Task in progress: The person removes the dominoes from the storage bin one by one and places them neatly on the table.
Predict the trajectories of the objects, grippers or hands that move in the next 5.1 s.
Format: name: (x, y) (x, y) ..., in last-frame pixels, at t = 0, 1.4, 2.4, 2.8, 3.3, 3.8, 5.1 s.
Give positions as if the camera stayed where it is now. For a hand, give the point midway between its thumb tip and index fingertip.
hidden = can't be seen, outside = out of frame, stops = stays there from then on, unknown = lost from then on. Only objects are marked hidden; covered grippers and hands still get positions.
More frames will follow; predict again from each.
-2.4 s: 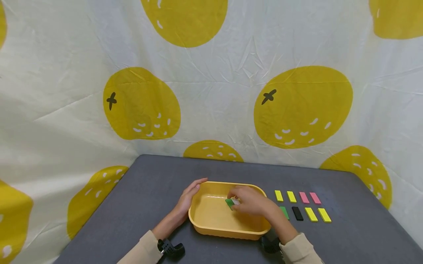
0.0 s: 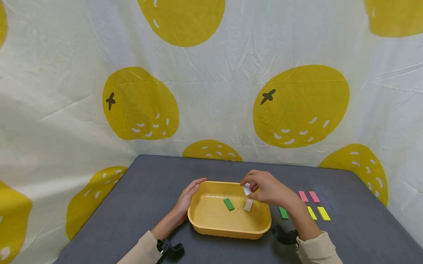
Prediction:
white domino: (247, 189) (284, 210) (290, 230) (290, 231) (290, 230) (291, 230) hidden
right hand: (249, 194) (287, 214) (294, 234) (294, 234) (294, 233) (296, 226) (235, 199)

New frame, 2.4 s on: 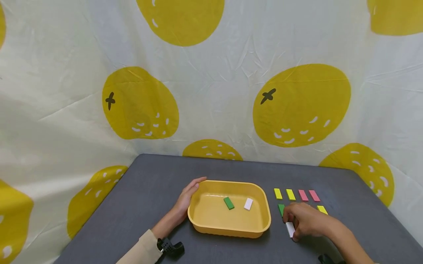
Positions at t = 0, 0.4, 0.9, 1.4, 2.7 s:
right hand: (294, 233) (294, 234) (294, 232) (296, 225) (235, 199)

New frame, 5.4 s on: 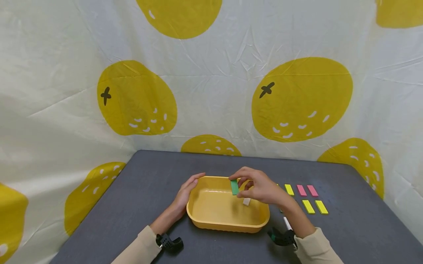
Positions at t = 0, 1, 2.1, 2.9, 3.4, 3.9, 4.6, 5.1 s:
green domino: (235, 188) (281, 199) (304, 225) stops
right hand: (237, 190) (283, 200) (307, 226) (308, 227) (308, 224) (295, 210) (253, 194) (244, 197)

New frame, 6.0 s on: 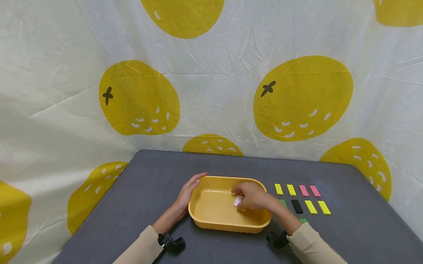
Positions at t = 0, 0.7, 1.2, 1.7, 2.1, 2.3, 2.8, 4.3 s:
white domino: (238, 200) (233, 203) (231, 204) (228, 204) (226, 199) (228, 197) (238, 194) (315, 224)
right hand: (239, 203) (236, 206) (235, 208) (232, 207) (231, 203) (231, 200) (242, 197) (319, 224)

